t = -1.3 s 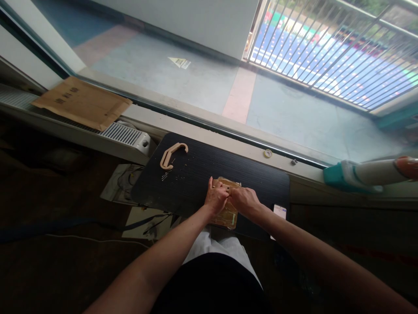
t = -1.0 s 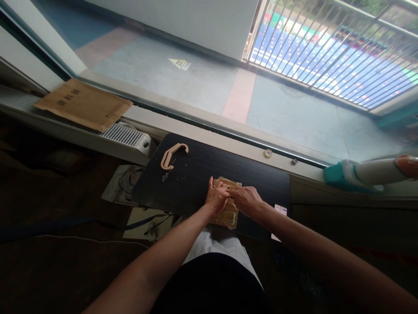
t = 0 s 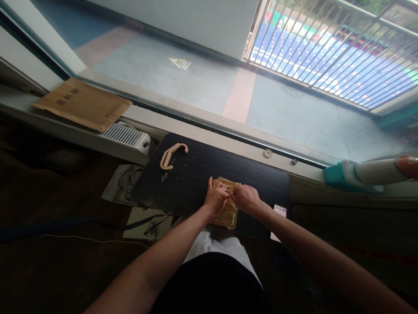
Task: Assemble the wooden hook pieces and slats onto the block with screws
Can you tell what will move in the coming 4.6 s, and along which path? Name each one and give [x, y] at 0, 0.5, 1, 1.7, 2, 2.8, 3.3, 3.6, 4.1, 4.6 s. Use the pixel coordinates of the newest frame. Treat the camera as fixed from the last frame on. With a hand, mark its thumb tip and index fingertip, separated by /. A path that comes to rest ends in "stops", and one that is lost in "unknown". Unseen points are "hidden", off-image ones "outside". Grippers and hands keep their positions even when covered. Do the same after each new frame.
right hand: [232, 192]/[235, 198] [235, 197]/[237, 200] [232, 196]/[231, 199] [232, 196]/[231, 196] [269, 209]/[268, 202] [274, 195]/[270, 190] [236, 198]/[234, 202] [236, 200]/[235, 204] unknown

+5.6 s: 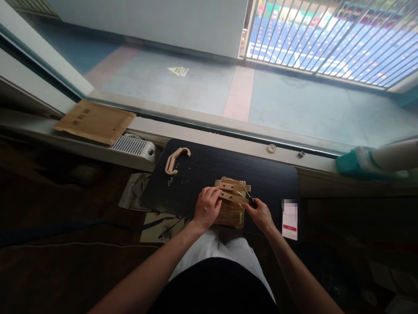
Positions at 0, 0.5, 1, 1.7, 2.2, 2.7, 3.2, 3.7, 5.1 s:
small black-handled screwdriver: [250, 198] [249, 194] [249, 194] [248, 194] [248, 195] [250, 195] [243, 195] [240, 194] [233, 192]
left hand: [221, 201]/[224, 193] [216, 199]/[218, 192] [216, 198]/[219, 191] [230, 206]/[230, 200] [230, 199]/[231, 195] stops
right hand: [246, 204]/[248, 203] [246, 196]/[246, 199] [245, 198]/[246, 200] [246, 198]/[247, 201] [246, 199]/[247, 202] [250, 199]/[252, 197] [244, 198]/[241, 197] [240, 198]/[238, 198] [237, 195]/[235, 197]

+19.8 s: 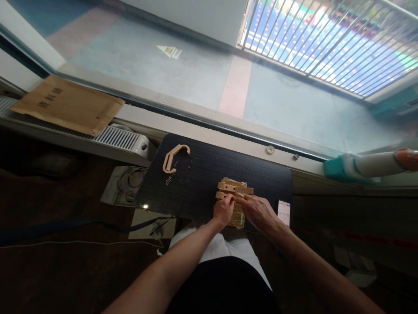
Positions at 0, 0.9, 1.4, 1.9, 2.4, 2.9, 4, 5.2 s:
left hand: [233, 201]/[234, 200] [233, 200]/[233, 201] [233, 201]/[234, 200] [233, 201]/[234, 200] [233, 200]/[234, 200] [219, 205]/[220, 203] [221, 201]/[221, 194] [221, 200]/[221, 194]

